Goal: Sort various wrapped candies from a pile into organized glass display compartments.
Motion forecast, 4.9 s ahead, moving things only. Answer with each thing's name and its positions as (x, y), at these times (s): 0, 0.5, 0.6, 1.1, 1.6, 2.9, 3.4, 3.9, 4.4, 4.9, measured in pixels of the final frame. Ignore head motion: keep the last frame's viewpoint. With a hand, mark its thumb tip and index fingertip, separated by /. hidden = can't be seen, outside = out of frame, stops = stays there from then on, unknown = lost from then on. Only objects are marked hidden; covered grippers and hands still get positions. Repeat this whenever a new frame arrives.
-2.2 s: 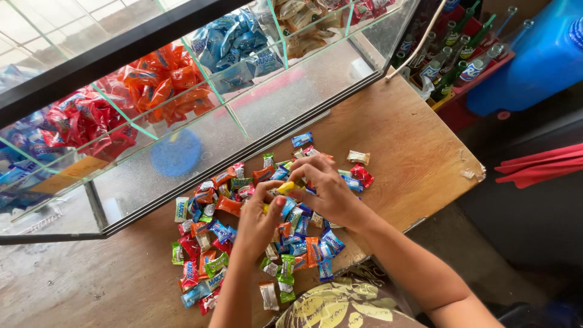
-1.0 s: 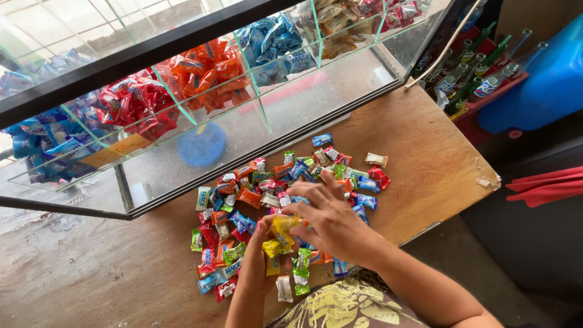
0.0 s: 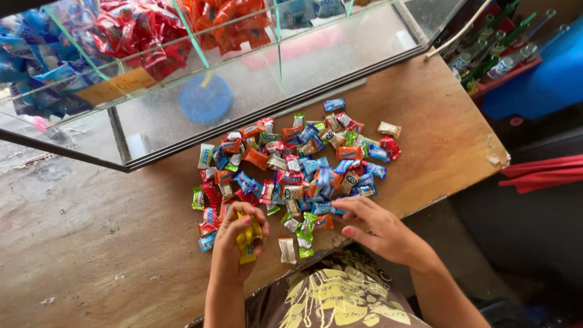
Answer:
bunch of yellow candies: (248, 240) (278, 247) (258, 241) hidden hidden (288, 159) outside hidden hidden hidden
pale green Maxx candy: hidden hidden hidden hidden hidden (354, 151) (340, 161) (349, 148) (361, 130) (363, 123)
left hand: (246, 216)/(249, 213) (284, 249)/(286, 230) (269, 234)/(266, 215) (318, 202)/(317, 189) (329, 183)/(319, 170) (211, 109)/(264, 132) unknown
right hand: (345, 233)/(335, 208) (354, 230)/(345, 211) (353, 227)/(343, 210) (371, 189)/(362, 177) (411, 161)/(406, 154) (362, 137)/(355, 137) (345, 149)/(342, 145) (342, 137)/(340, 134) (384, 141)/(377, 128) (395, 132)/(373, 126)

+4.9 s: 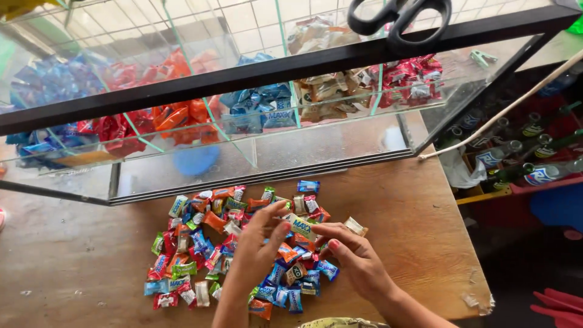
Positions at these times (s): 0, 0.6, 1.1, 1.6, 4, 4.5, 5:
pale green Maxx candy: (301, 226) (228, 220) (121, 220) (61, 293) hidden hidden hidden
left hand: (287, 224)/(285, 201) (217, 238)/(205, 229) (119, 230)/(110, 222) (37, 305)/(32, 301) unknown
right hand: (331, 243)/(315, 229) (334, 247)/(322, 236) (333, 245)/(322, 237) (332, 247)/(322, 243) (373, 241)/(372, 234) (305, 270)/(302, 265) (237, 306)/(228, 298)

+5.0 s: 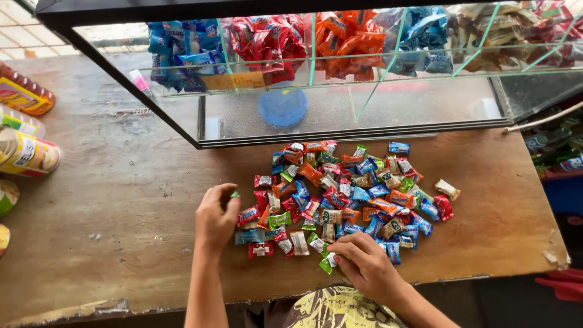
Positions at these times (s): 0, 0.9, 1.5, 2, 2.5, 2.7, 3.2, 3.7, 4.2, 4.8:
bunch of green candies: (329, 262) (345, 210) (316, 238) (356, 244) (336, 233) (336, 224) (337, 230) (330, 212) (358, 213) hidden
left hand: (235, 199)/(233, 188) (289, 174)/(282, 164) (245, 156)/(252, 154) (319, 265)/(333, 256) (321, 242)/(325, 226) (323, 230)/(322, 214) (335, 221)/(339, 219) (330, 217)/(335, 206) (288, 183)/(293, 175) (282, 181)/(287, 173)
right hand: (336, 256)/(331, 247) (334, 224)/(332, 209) (311, 243)/(319, 231) (354, 246)/(356, 236) (348, 246)/(348, 235) (358, 223)/(342, 213) (343, 198)/(339, 200) (337, 192)/(327, 188) (353, 197)/(347, 193) (300, 204)/(312, 198)

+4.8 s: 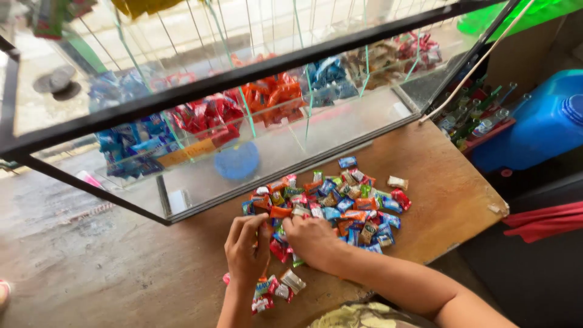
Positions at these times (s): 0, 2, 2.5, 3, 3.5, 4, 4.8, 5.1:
bunch of orange candies: hidden hidden hidden hidden (219, 224) (314, 205) (287, 205) (349, 211)
left hand: (263, 224)/(265, 215) (216, 211)/(218, 205) (244, 224)/(242, 211) (268, 239)/(261, 222) (212, 216)/(223, 217) (245, 231)/(252, 226) (258, 268)/(261, 254) (280, 265)/(282, 253)

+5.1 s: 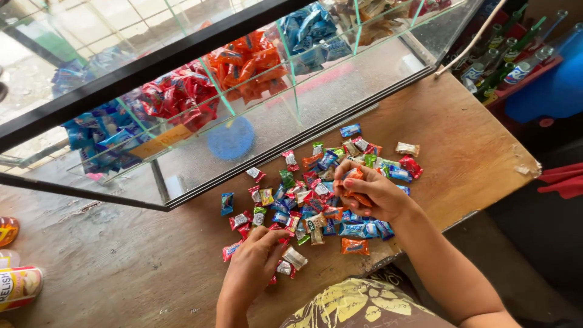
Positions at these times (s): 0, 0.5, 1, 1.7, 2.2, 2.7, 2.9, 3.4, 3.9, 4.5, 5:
bunch of orange candies: (355, 187) (366, 209) (359, 204) (348, 197) (305, 238) (310, 177) (269, 107) (210, 45) hidden hidden hidden
left hand: (284, 246)/(287, 233) (251, 244)/(251, 234) (265, 248)/(253, 244) (201, 227)/(218, 207) (295, 229)/(296, 217) (208, 222)/(197, 214) (201, 227)/(193, 220) (208, 224)/(199, 215) (202, 231)/(192, 223) (209, 228)/(207, 223) (248, 217)/(243, 202)
right hand: (348, 179)/(341, 178) (355, 192)/(352, 202) (324, 225)/(329, 211) (341, 182)/(334, 180) (301, 208)/(290, 223) (303, 160)/(299, 154) (262, 101)/(255, 89) (210, 54)/(196, 29) (201, 45)/(191, 20) (303, 187)/(294, 166) (314, 256)/(301, 233)

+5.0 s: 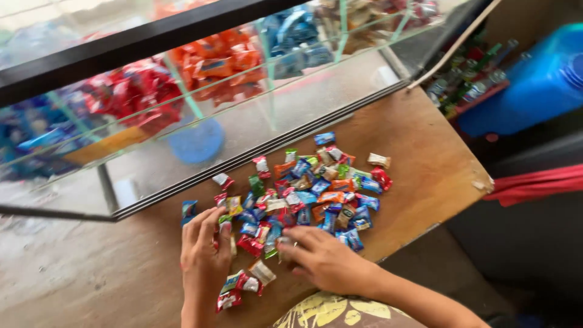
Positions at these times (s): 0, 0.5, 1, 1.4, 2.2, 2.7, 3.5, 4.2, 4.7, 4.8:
small bunch of orange candies: hidden hidden hidden (347, 190) (332, 199) (295, 164) (293, 155) hidden hidden hidden
left hand: (225, 224)/(221, 208) (265, 219)/(265, 199) (242, 213)/(242, 203) (246, 216)/(245, 205) (242, 216)/(242, 206) (238, 217)/(238, 207) (237, 215)/(236, 205) (186, 218)/(184, 213) (174, 219)/(171, 213) (170, 219)/(168, 213)
right hand: (296, 268)/(283, 243) (345, 197)/(344, 179) (320, 200)/(312, 189) (359, 185)/(342, 169) (323, 209)/(329, 204) (289, 172)/(290, 154) (280, 153)/(274, 144) (203, 46)/(205, 37) (207, 129)/(194, 84) (215, 191)/(198, 172)

